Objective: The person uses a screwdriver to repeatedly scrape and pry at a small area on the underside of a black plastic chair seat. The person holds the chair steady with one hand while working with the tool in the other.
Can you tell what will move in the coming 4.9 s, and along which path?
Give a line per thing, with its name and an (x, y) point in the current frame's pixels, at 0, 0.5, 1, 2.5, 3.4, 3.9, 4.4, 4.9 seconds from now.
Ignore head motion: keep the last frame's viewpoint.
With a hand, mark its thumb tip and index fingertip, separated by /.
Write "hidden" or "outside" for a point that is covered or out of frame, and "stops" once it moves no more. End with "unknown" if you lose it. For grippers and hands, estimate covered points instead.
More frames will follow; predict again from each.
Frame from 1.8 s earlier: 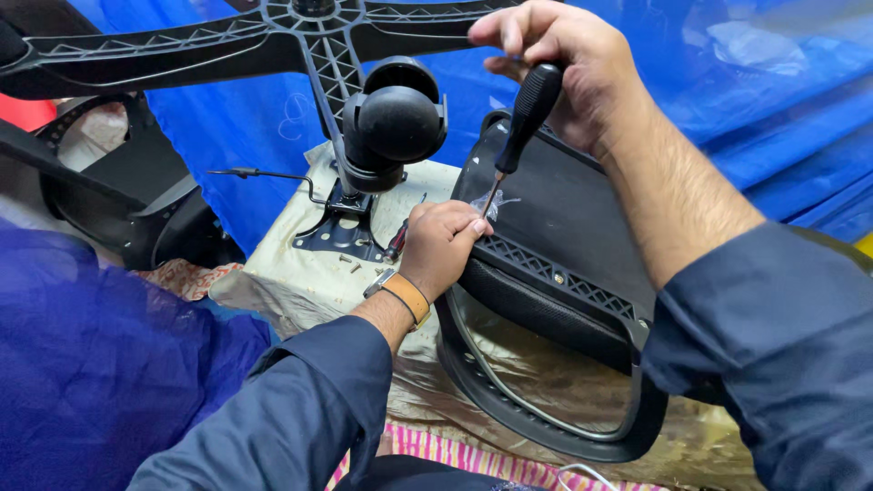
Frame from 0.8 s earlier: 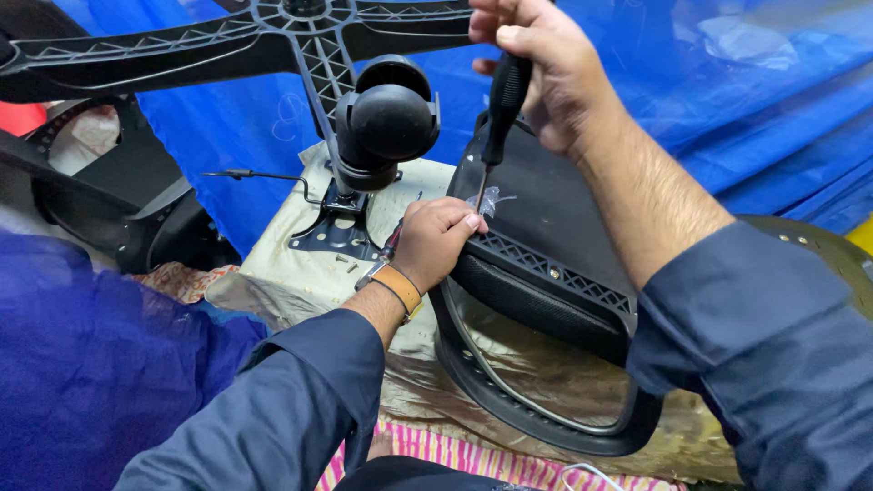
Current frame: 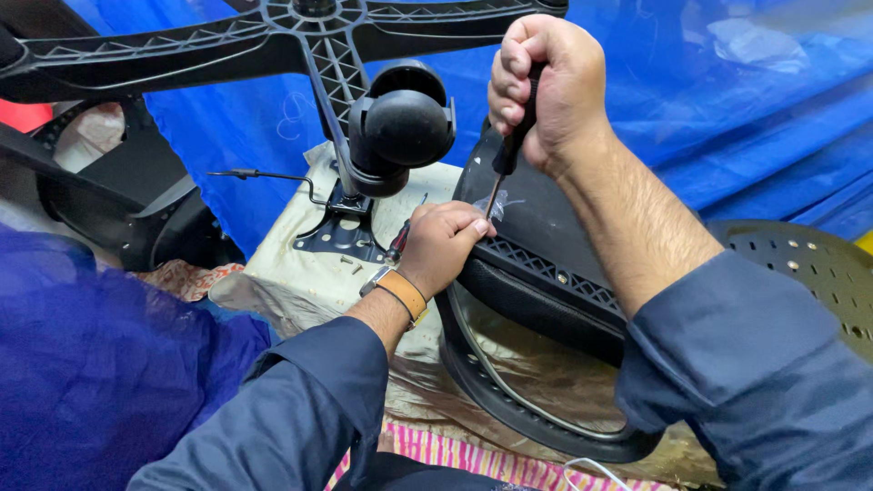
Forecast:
black-handled screwdriver: (516, 138) (513, 141) (519, 144) (509, 143) (527, 135) (510, 136) (505, 131) (500, 149)
right hand: (523, 46)/(525, 71) (525, 29)/(542, 76) (547, 35)/(537, 73) (513, 27)/(527, 75) (548, 50)/(524, 41) (518, 40)/(519, 64) (509, 42)/(482, 52) (502, 51)/(531, 90)

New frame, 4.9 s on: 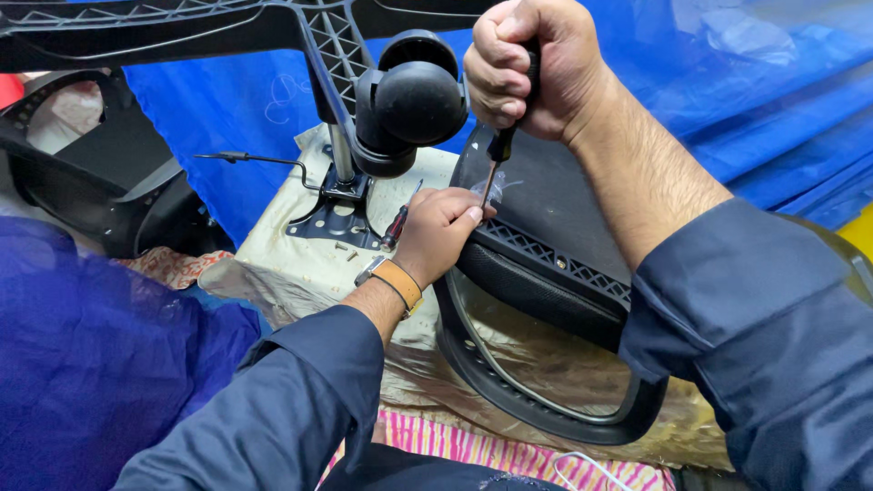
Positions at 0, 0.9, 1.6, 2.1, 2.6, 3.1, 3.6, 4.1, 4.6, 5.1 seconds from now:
black-handled screwdriver: (506, 131) (523, 126) (500, 137) (553, 140) (526, 123) (523, 113) (520, 123) (529, 120) (522, 125) (514, 130)
right hand: (512, 28)/(539, 70) (551, 10)/(549, 49) (516, 31)/(511, 96) (617, 45)/(588, 91) (566, 9)/(565, 58) (535, 14)/(522, 26) (549, 14)/(538, 26) (554, 24)/(552, 22) (539, 10)/(559, 28) (528, 18)/(522, 30)

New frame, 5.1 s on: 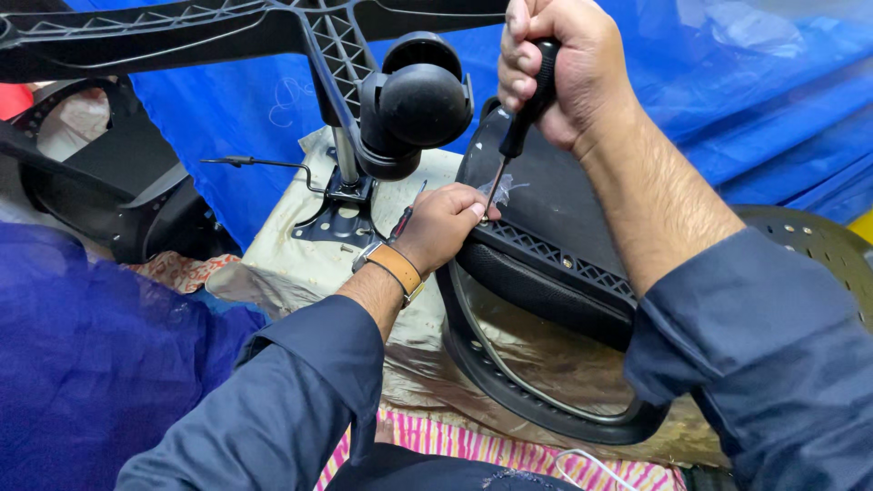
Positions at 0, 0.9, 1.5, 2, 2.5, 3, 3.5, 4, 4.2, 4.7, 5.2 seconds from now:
black-handled screwdriver: (518, 128) (523, 132) (517, 123) (532, 123) (545, 133) (514, 122) (517, 124) (534, 126) (530, 126) (523, 125) (517, 127)
right hand: (532, 15)/(525, 27) (556, 18)/(547, 61) (516, 7)/(541, 54) (554, 7)/(561, 53) (587, 25)/(595, 70) (524, 14)/(537, 56) (530, 15)/(535, 57) (563, 15)/(558, 59) (554, 17)/(557, 56) (538, 15)/(541, 56) (540, 9)/(530, 44)

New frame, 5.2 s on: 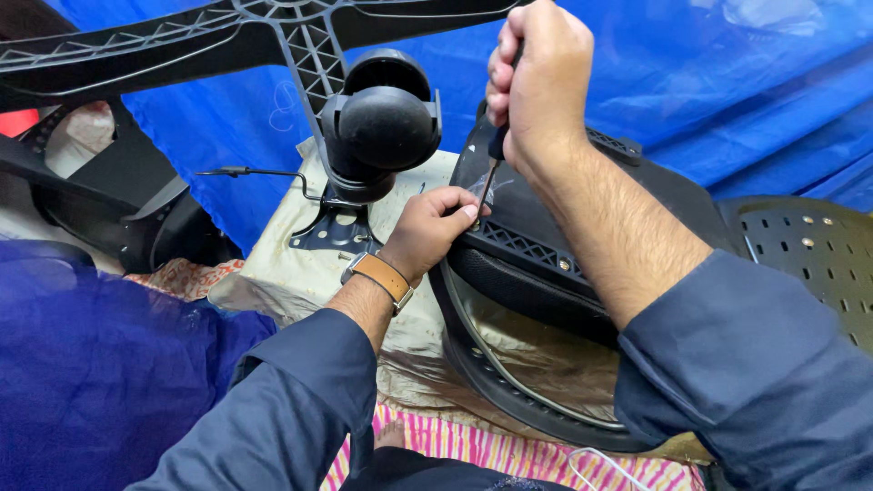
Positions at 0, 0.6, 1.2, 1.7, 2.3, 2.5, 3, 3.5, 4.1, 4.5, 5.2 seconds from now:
black-handled screwdriver: (502, 136) (526, 145) (518, 145) (519, 133) (521, 150) (513, 150) (515, 135) (509, 144) (515, 137) stops
right hand: (521, 11)/(512, 48) (550, 34)/(546, 68) (549, 24)/(529, 39) (521, 41)/(488, 24) (555, 32)/(542, 63) (534, 44)/(521, 54) (515, 30)/(526, 53) (520, 38)/(513, 61) (532, 27)/(536, 60) (511, 35)/(512, 69) (523, 27)/(514, 56)

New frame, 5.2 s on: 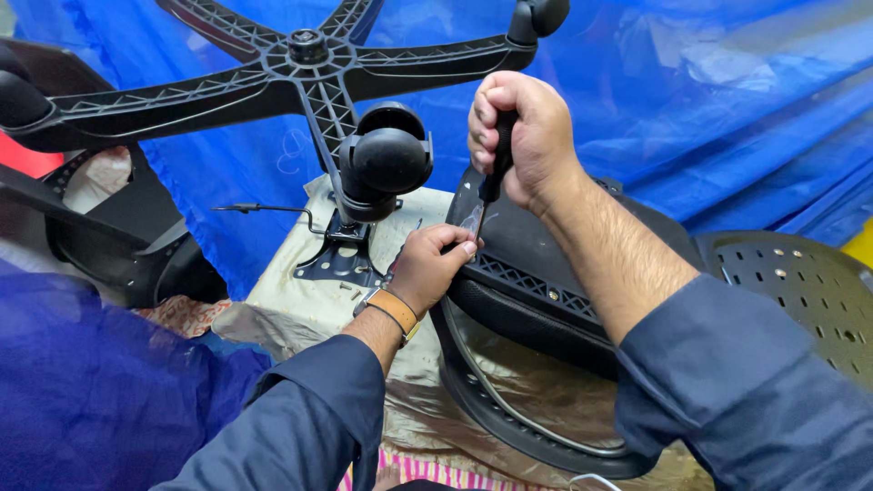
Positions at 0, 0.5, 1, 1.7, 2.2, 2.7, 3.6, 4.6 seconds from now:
black-handled screwdriver: (495, 173) (503, 171) (513, 173) (504, 175) (467, 178) (511, 176) (491, 178) (514, 170)
right hand: (498, 88)/(492, 110) (507, 84)/(513, 111) (524, 88)/(516, 111) (506, 88)/(523, 122) (434, 93)/(458, 125) (517, 84)/(524, 122) (489, 105)/(500, 134) (529, 68)/(539, 111)

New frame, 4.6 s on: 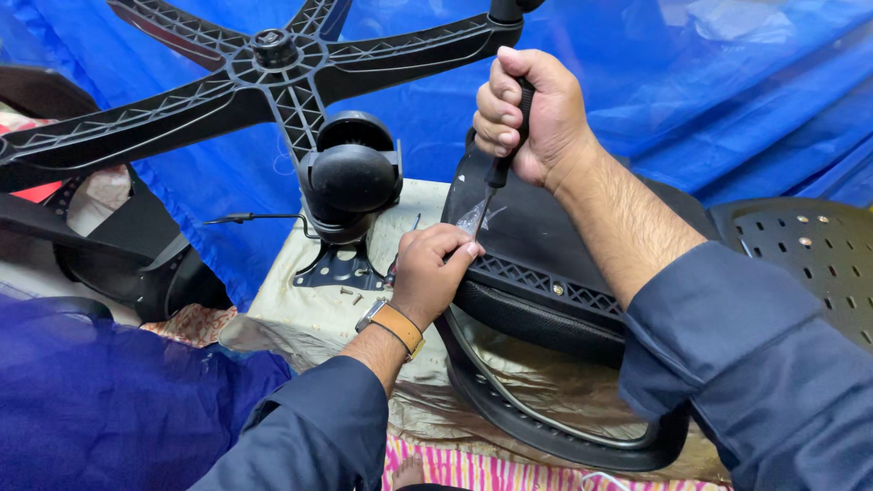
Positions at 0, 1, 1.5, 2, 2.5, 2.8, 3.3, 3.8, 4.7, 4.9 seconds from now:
black-handled screwdriver: (502, 164) (498, 173) (490, 175) (509, 173) (487, 165) (475, 167) (486, 169) (485, 161) (502, 160) (493, 163)
left hand: (472, 247)/(475, 252) (448, 235)/(462, 237) (436, 236)/(448, 238) (463, 258)/(471, 237) (469, 249)/(474, 245) stops
right hand: (509, 50)/(524, 98) (508, 83)/(524, 114) (490, 85)/(509, 114) (529, 69)/(548, 108) (487, 70)/(479, 106) (460, 56)/(486, 107) (483, 66)/(495, 107) (478, 60)/(462, 63) (511, 69)/(502, 81) (497, 78)/(481, 78)

